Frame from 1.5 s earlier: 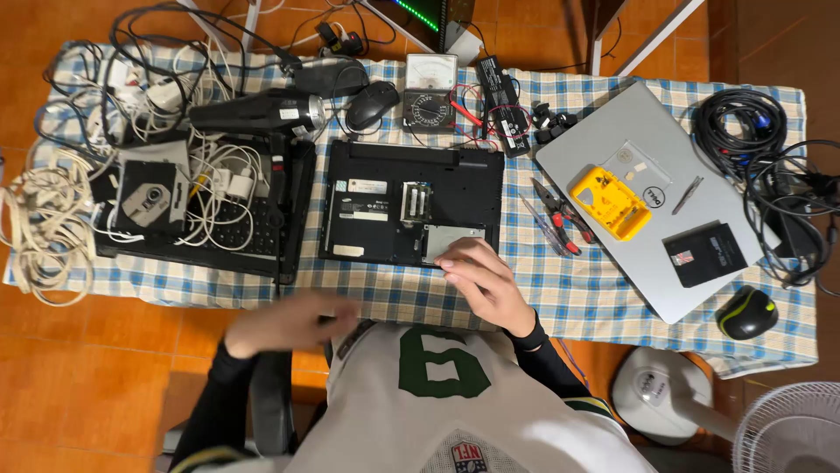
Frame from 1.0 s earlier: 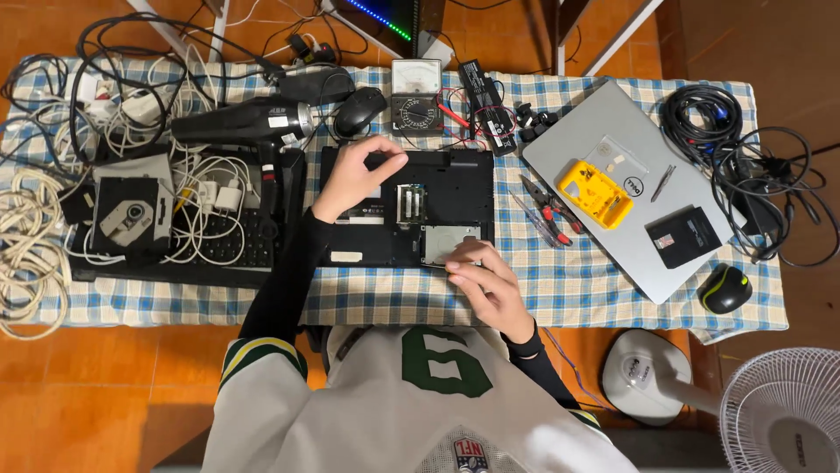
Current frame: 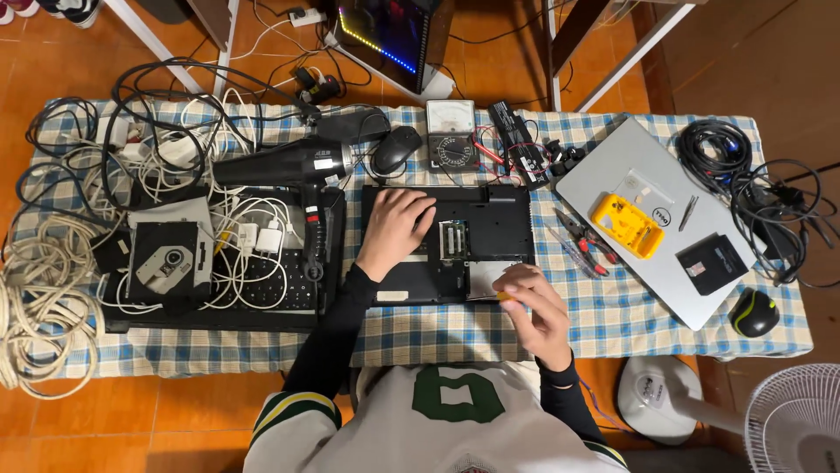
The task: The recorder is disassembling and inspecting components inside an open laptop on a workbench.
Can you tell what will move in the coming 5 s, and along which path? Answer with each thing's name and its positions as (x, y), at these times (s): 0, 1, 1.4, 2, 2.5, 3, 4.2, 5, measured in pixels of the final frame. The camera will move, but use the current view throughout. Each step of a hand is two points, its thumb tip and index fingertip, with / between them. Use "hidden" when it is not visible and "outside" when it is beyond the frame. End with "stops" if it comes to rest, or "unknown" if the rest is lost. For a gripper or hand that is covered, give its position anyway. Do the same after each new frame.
right hand: (502, 301)/(504, 286) (500, 308)/(505, 289) (507, 306)/(504, 289) (499, 308)/(503, 293) (498, 307)/(503, 294) (497, 311)/(503, 294) (492, 315)/(500, 305) (497, 312)/(499, 302)

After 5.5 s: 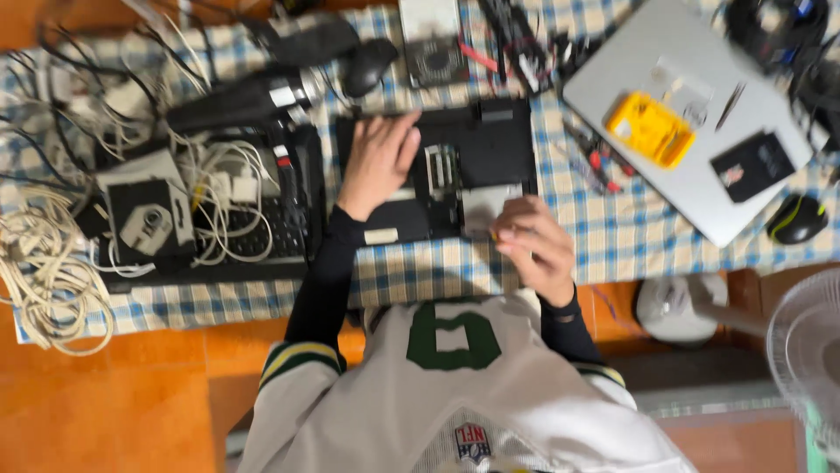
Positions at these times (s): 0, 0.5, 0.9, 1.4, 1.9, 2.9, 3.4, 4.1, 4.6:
red and yellow screwdriver: (496, 236) (493, 225) (505, 214) (732, 219) (720, 210) (714, 196) (718, 199) (675, 166) (608, 121)
left hand: (415, 135)/(415, 109) (384, 134)/(383, 118) (347, 193)/(335, 164) (361, 208)/(334, 184) (351, 219)/(322, 196) (352, 215)/(320, 193) (348, 208)/(319, 184) (345, 98)/(328, 67) (330, 74)/(327, 52)
right hand: (497, 244)/(500, 233) (490, 235)/(497, 218) (502, 221)/(509, 203) (748, 227)/(793, 230) (732, 215)/(765, 214) (721, 202)/(753, 201) (737, 206)/(770, 210) (697, 168)/(724, 166) (627, 120)/(658, 104)

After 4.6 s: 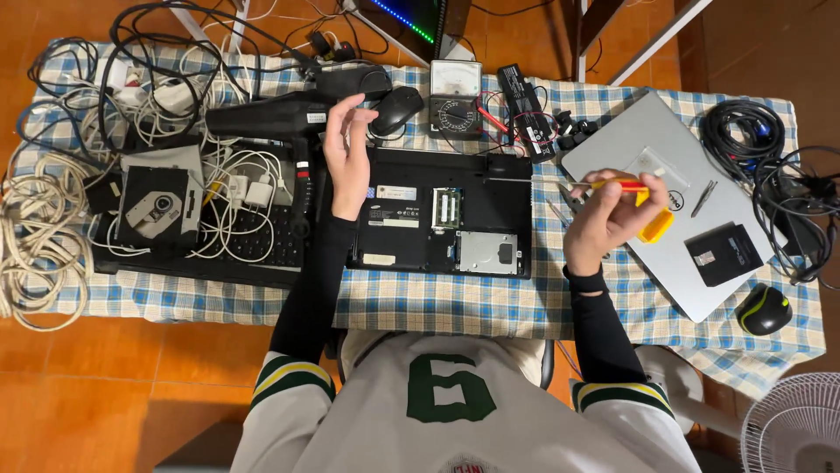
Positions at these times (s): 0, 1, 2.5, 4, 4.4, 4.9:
red and yellow screwdriver: (598, 184) (565, 176) (504, 181) (509, 182) (509, 187) (504, 189)
left hand: (360, 115)/(361, 98) (345, 123)/(364, 133) unknown
right hand: (615, 185)/(642, 175) (585, 172)/(605, 159) (516, 173)/(531, 159) (516, 173)/(530, 159) (517, 178)/(533, 166) (512, 182)/(528, 172)

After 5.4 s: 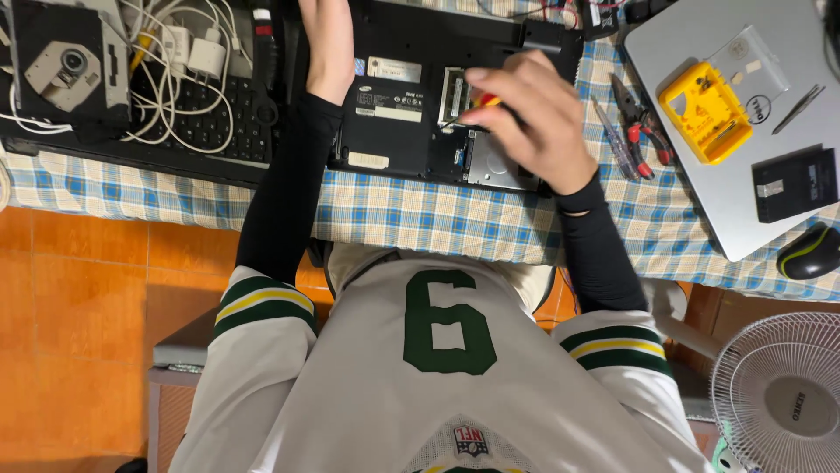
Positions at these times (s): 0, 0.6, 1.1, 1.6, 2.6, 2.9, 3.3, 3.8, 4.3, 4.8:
red and yellow screwdriver: (483, 102) (477, 98) (484, 94) (498, 88) (512, 129) (503, 130) (482, 115) (488, 112) (486, 99) (489, 99)
right hand: (468, 113)/(475, 71) (473, 103)/(473, 63) (477, 98)/(478, 60) (500, 88)/(500, 49) (508, 132)/(512, 102) (483, 131)/(507, 108) (465, 115)/(488, 88) (462, 112)/(488, 80) (477, 110)/(492, 71) (478, 107)/(494, 72)

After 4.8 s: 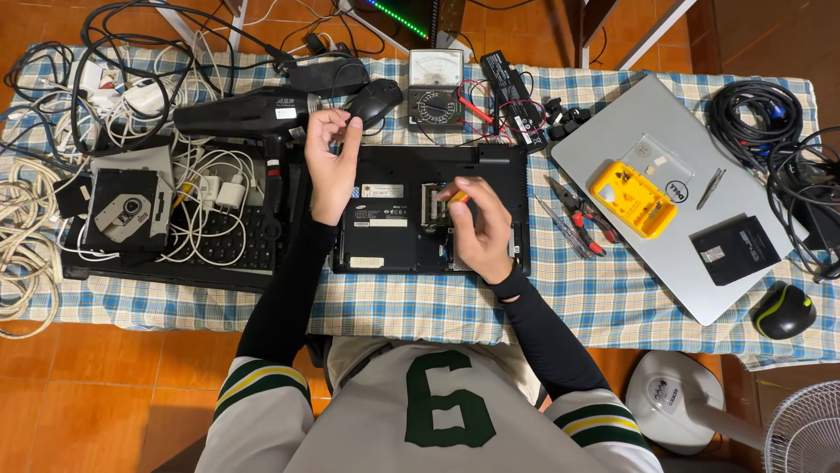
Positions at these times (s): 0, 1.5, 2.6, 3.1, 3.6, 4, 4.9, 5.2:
left hand: (357, 122)/(344, 125) (372, 133)/(357, 131) (371, 137)/(359, 145) (373, 137)/(359, 147) (371, 136)/(363, 138) stops

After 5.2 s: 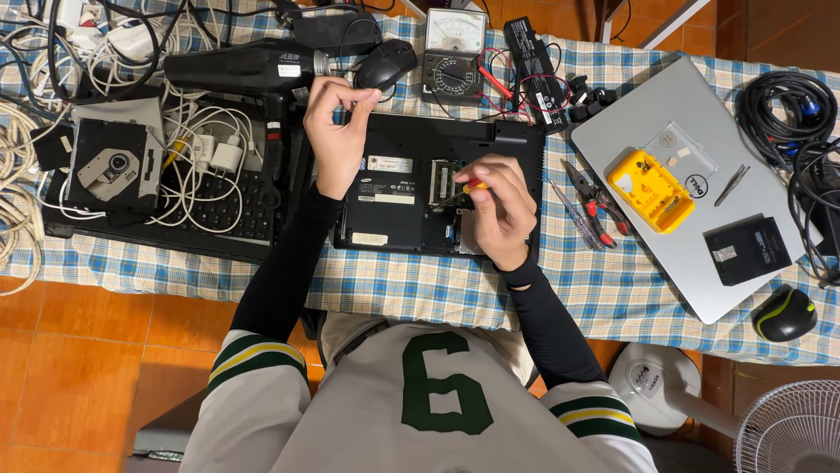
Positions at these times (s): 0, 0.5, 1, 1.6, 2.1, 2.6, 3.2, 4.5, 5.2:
red and yellow screwdriver: (472, 188) (472, 181) (481, 181) (481, 183) (490, 162) (497, 155) (496, 157) (484, 171) (484, 170)
left hand: (378, 92)/(368, 97) (377, 93)/(367, 97) (360, 109)/(351, 118) (357, 112)/(343, 117) (355, 88)/(333, 66) (358, 84)/(341, 65) (362, 85)/(347, 69) (356, 90)/(344, 75) (355, 87)/(348, 75)
right hand: (470, 186)/(473, 166) (469, 188)/(473, 159) (487, 183)/(501, 148) (489, 182)/(504, 149) (487, 163)/(510, 126) (497, 157)/(518, 116) (491, 162)/(510, 123) (479, 172)/(502, 136) (488, 172)/(497, 136)

